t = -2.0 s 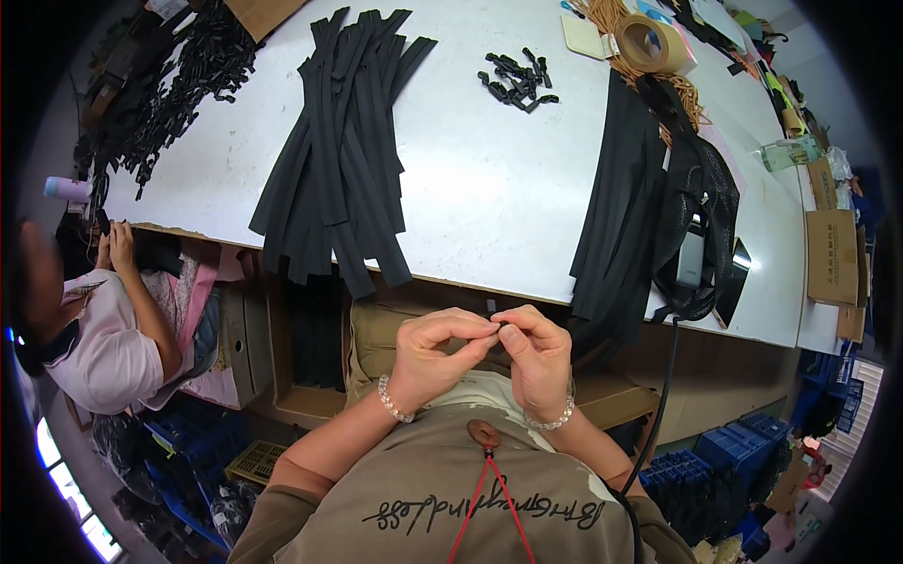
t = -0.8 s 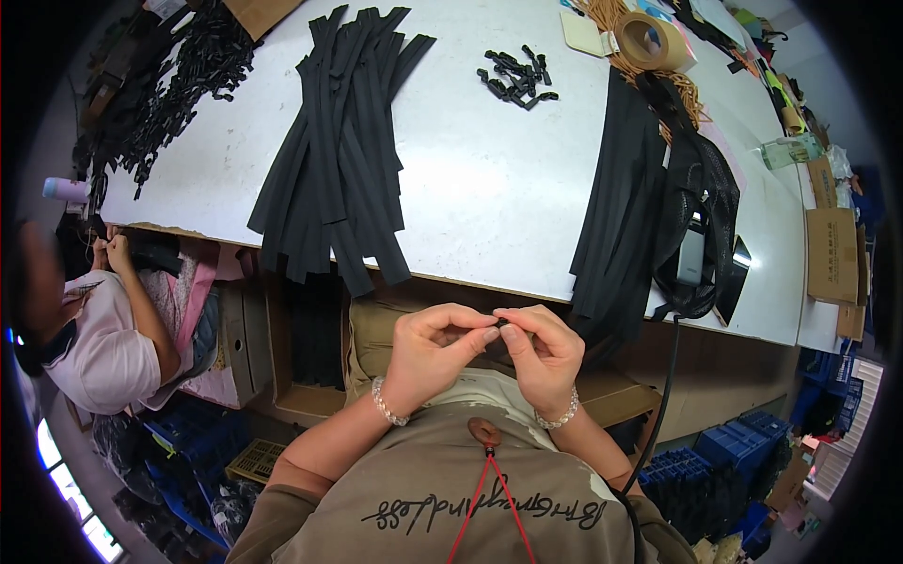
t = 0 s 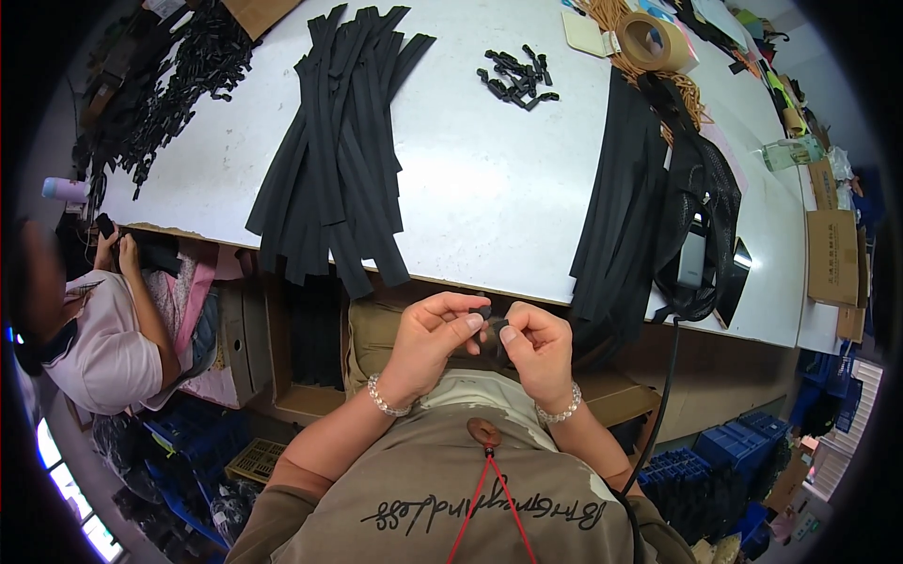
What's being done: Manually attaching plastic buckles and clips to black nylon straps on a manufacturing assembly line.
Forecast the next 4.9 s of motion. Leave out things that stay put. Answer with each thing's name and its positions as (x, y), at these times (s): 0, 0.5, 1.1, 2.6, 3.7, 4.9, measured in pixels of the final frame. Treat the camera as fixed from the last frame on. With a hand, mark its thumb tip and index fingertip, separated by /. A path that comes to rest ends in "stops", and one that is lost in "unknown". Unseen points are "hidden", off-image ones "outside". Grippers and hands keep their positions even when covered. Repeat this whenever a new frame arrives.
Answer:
small black slider clip: (495, 326) (494, 332) (494, 335) (489, 322) (488, 308) (494, 325)
left hand: (475, 318)/(485, 302) (481, 331)/(487, 321) (484, 339)/(489, 328) (480, 334)/(478, 320) (477, 305)/(479, 304) (489, 336)/(486, 320)
right hand: (501, 330)/(510, 344) (502, 342)/(515, 351) (503, 340)/(513, 348) (499, 327)/(495, 333) (501, 305)/(499, 306) (507, 328)/(511, 322)

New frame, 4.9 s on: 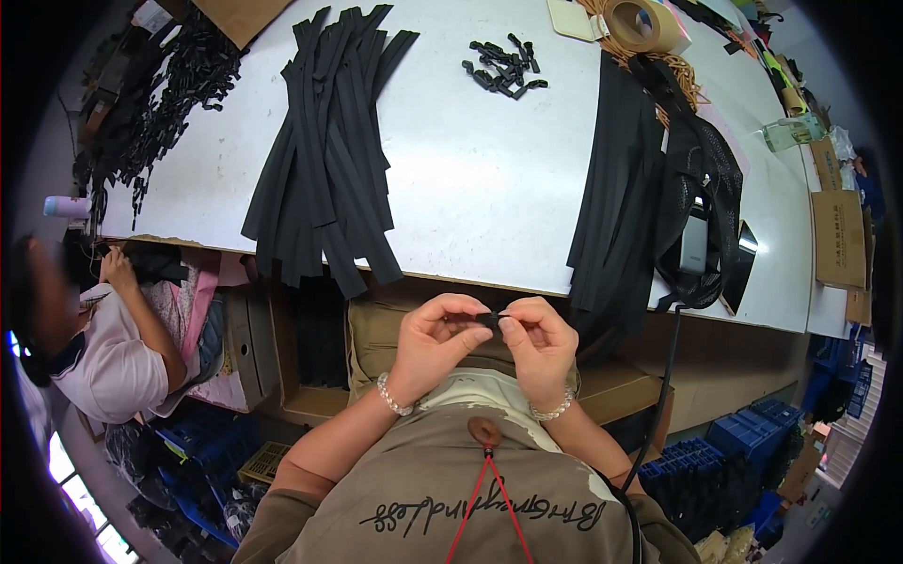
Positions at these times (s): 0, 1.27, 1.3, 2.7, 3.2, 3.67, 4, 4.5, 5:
black nylon zipper strip: (488, 336) (491, 349) (490, 349) (487, 349) (482, 354) (476, 343) (485, 350) (485, 357) (486, 349)
left hand: (486, 331)/(482, 314) (486, 340)/(481, 332) (487, 341)/(482, 333) (481, 337)/(481, 321) (468, 315)/(482, 312) (469, 309)/(482, 305) (477, 316)/(488, 314) (479, 322)/(488, 324) (480, 323)/(487, 319)
right hand: (504, 322)/(508, 316) (502, 332)/(499, 318) (503, 332)/(501, 318) (499, 345)/(508, 340) (489, 333)/(490, 346) (487, 334)/(487, 341) (492, 331)/(502, 349) (492, 337)/(498, 353) (496, 333)/(500, 343)

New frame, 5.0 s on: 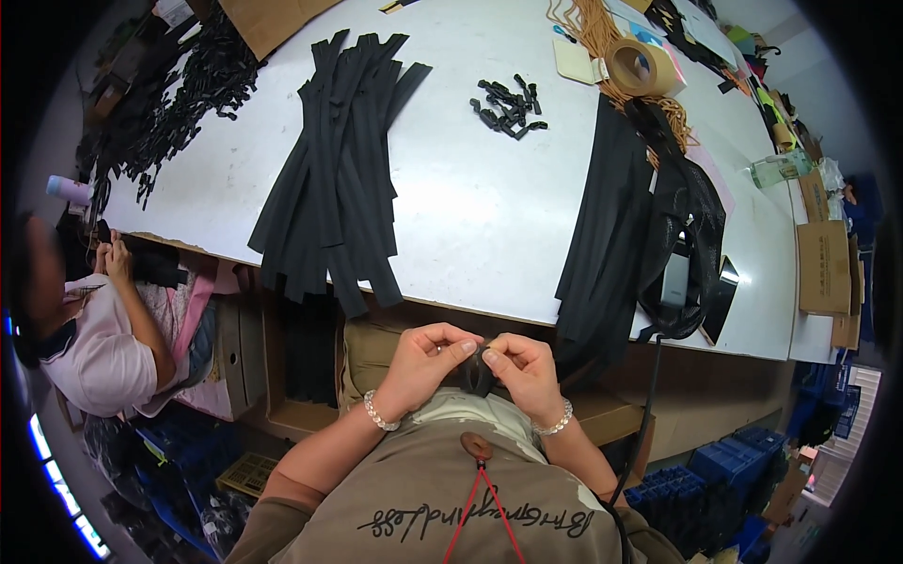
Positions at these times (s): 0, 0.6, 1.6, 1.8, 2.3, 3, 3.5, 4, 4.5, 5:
black nylon zipper strip: (477, 372) (477, 371) (487, 357) (486, 355) (473, 354) (473, 347) (472, 345) (471, 344) (472, 344) (469, 351)
small black slider clip: (481, 351) (481, 346) (481, 359) (481, 362) (492, 359) (478, 330) (477, 327) (476, 329) stops
left hand: (472, 347)/(479, 344) (472, 351)/(477, 343) (476, 374)/(470, 360) (478, 378)/(473, 367) (469, 375)/(473, 370) (471, 336)/(469, 335) (471, 329)/(471, 324) (465, 329)/(468, 325) stops
right hand: (487, 357)/(490, 366) (486, 351)/(487, 361) (495, 370)/(496, 362) (494, 371)/(494, 363) (487, 376)/(491, 366) (487, 334)/(488, 332) (488, 327)/(488, 326) stops

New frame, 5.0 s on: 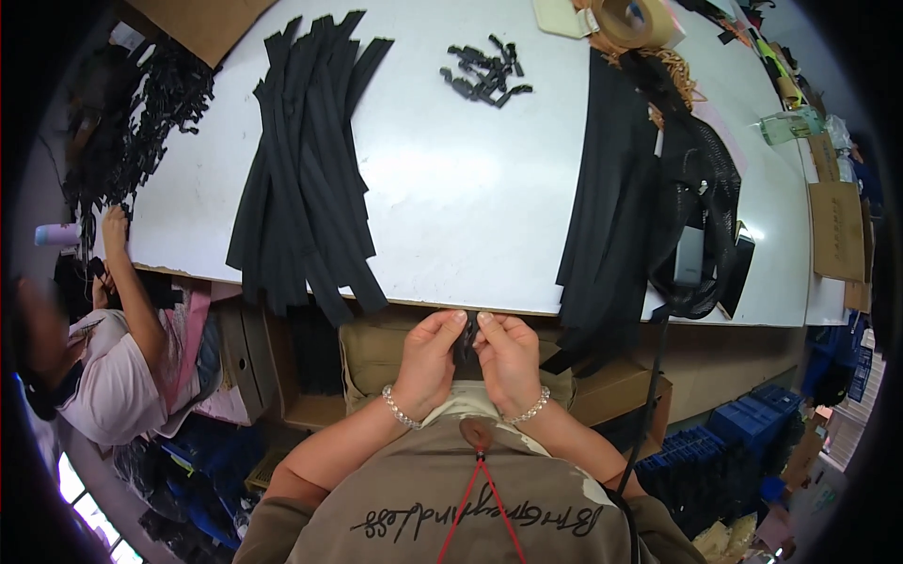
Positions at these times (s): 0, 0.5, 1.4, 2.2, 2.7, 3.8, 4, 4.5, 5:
black nylon zipper strip: (468, 345) (479, 358) (479, 360) (478, 362) (481, 338) (486, 379) (482, 387) (494, 401) (460, 363)
small black slider clip: (471, 327) (480, 343) (481, 346) (484, 347) (479, 339) (484, 347) (485, 361) (496, 393) (462, 340)
left hand: (460, 317)/(465, 315) (465, 351)/(462, 346) (481, 363)/(475, 355) (476, 361)/(479, 351) (474, 351)/(473, 327) (470, 346)/(493, 327) (473, 364)/(489, 344) (477, 409)/(486, 405) (452, 335)/(471, 323)
right hand: (487, 316)/(484, 318) (489, 354)/(495, 346) (492, 358)/(491, 343) (490, 355)/(493, 342) (487, 350)/(490, 342) (495, 352)/(496, 368) (489, 375)/(500, 377) (496, 418)/(504, 414) (463, 390)/(470, 388)

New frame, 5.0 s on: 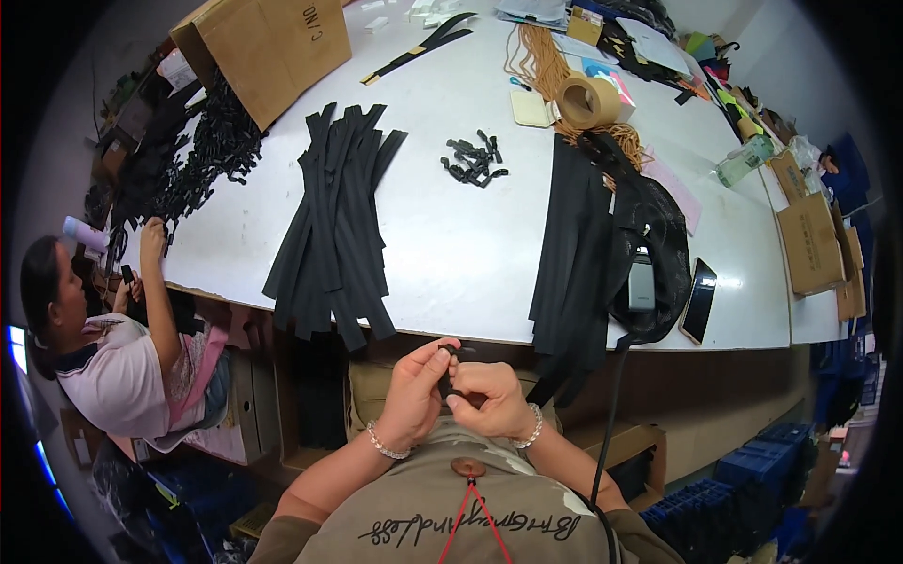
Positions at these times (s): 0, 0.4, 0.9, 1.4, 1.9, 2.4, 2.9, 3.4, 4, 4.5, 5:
black nylon zipper strip: (451, 378) (459, 368) (465, 377) (468, 376) (460, 378) (465, 374) (470, 389) (463, 378) (456, 381) (452, 381) (456, 390)
small black slider clip: (453, 358) (462, 353) (469, 359) (469, 362) (471, 384) stops
left hand: (445, 354)/(460, 347) (447, 349)/(461, 339) (460, 355)/(466, 352) (462, 369)/(467, 358) (464, 400)/(456, 392) (463, 400)/(466, 385) (462, 397)/(467, 385) (464, 401)/(458, 388) stops
right hand: (454, 400)/(459, 398) (471, 359)/(466, 374) (472, 363)/(475, 379) (474, 371)/(477, 383) (478, 394)/(480, 390) (476, 397)/(478, 394) (479, 391)/(482, 391) (477, 394)/(477, 387) stops

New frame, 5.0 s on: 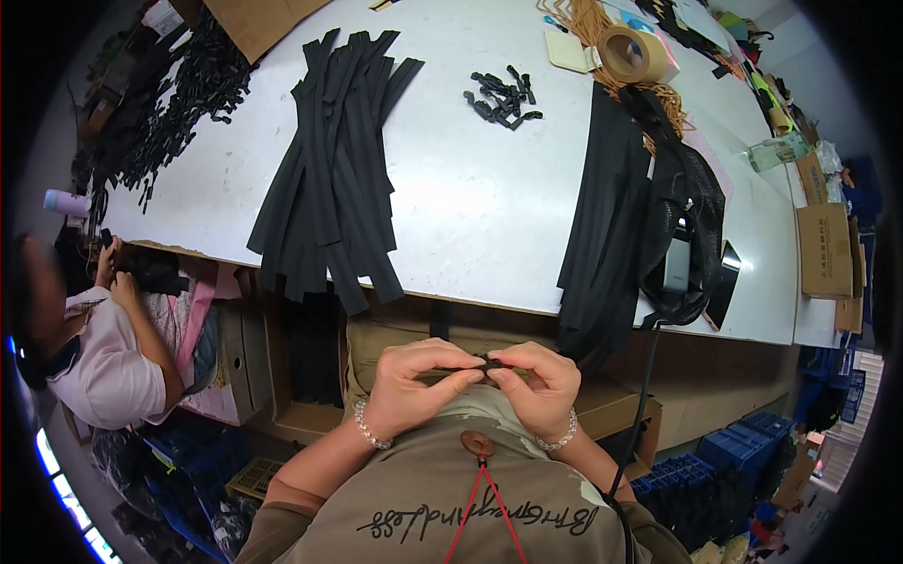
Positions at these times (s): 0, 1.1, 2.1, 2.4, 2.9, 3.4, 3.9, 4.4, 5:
black nylon zipper strip: (473, 367) (469, 353) (467, 345) (468, 343) (469, 344) (476, 348) (479, 352) (477, 364) (489, 364)
small black slider clip: (490, 362) (481, 366) (472, 317) (473, 319) (474, 320) (481, 329) (482, 345) (481, 370) (493, 361)
left hand: (474, 376)/(473, 367) (469, 372)/(470, 363) (464, 321)/(466, 322) (463, 321)/(467, 321) (462, 316)/(466, 317) (467, 336)/(468, 332) (474, 355)/(482, 339) (476, 371)/(482, 362) (486, 372)/(492, 354)
right hand: (495, 370)/(499, 357) (491, 374)/(493, 360) (484, 321)/(481, 320) (482, 322)/(481, 320) (487, 319)/(485, 319) (489, 343)/(493, 335) (482, 359)/(493, 350) (478, 383)/(491, 379) (491, 368)/(495, 361)

